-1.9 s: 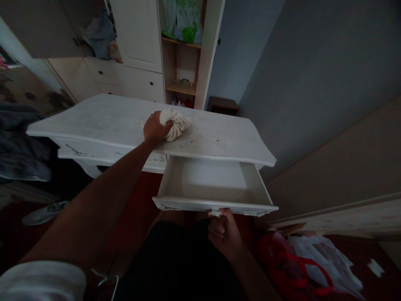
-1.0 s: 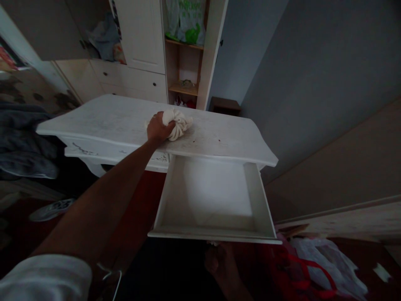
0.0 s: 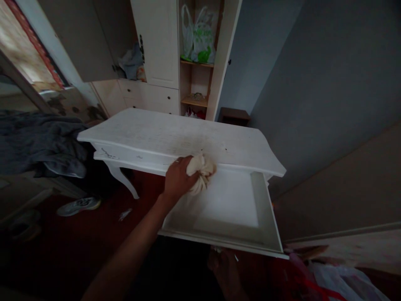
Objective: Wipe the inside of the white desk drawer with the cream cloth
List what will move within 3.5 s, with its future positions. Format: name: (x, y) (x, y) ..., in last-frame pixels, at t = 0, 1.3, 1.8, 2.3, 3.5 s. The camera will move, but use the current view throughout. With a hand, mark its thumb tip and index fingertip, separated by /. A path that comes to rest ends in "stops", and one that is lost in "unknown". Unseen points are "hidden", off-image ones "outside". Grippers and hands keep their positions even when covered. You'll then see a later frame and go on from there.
cream cloth: (200, 171) (204, 197) (221, 195) (234, 192) hidden
white desk drawer: (222, 209) hidden (219, 210) (214, 209) (220, 209)
left hand: (197, 171)/(195, 159) (214, 180)/(205, 169) (239, 187)/(236, 179) (257, 190)/(254, 182) unknown

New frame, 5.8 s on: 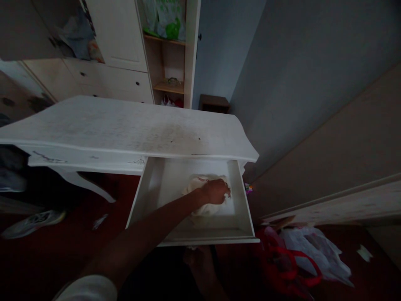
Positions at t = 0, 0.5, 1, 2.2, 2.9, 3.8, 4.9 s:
cream cloth: (202, 195) (189, 217) (149, 192) (219, 214) (213, 183) (166, 193) (193, 179)
left hand: (223, 198)/(229, 198) (198, 207)/(212, 211) (136, 179)/(158, 174) (249, 224)/(250, 222) (236, 172)/(243, 168) (177, 175)/(172, 166) (219, 178)/(225, 169)
right hand: (189, 249)/(190, 246) (194, 243)/(195, 247) (196, 243)/(196, 245) (198, 233)/(190, 239) (194, 242)/(190, 247) stops

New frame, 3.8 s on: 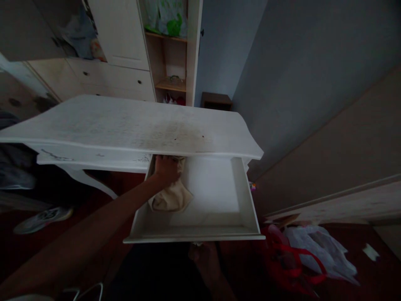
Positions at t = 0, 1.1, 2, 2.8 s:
cream cloth: (170, 191) (197, 177) hidden (163, 195)
left hand: (181, 173)/(176, 164) (223, 176)/(229, 167) unknown

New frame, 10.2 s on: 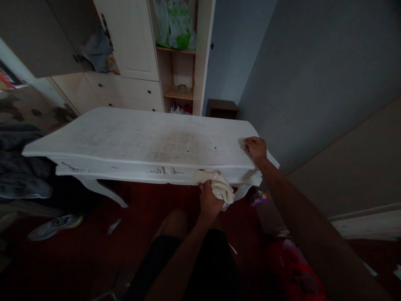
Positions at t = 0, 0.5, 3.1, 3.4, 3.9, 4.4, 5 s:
cream cloth: (217, 186) (244, 181) (199, 190) (202, 166) (209, 113) (201, 128) (195, 140)
left hand: (222, 196)/(212, 181) (255, 192)/(246, 176) (199, 195)/(196, 187) unknown

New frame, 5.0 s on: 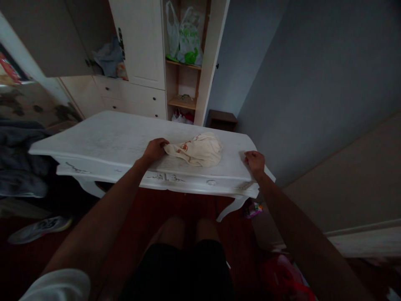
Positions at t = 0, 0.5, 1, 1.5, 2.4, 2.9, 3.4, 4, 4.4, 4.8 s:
left hand: (165, 149)/(169, 146) (163, 145)/(167, 144) (159, 142)/(162, 142) (157, 141)/(161, 141) (158, 140)/(160, 141) (157, 140)/(160, 141) (157, 140)/(160, 141) (157, 139)/(159, 140) (154, 138)/(157, 139) (152, 139)/(155, 138)

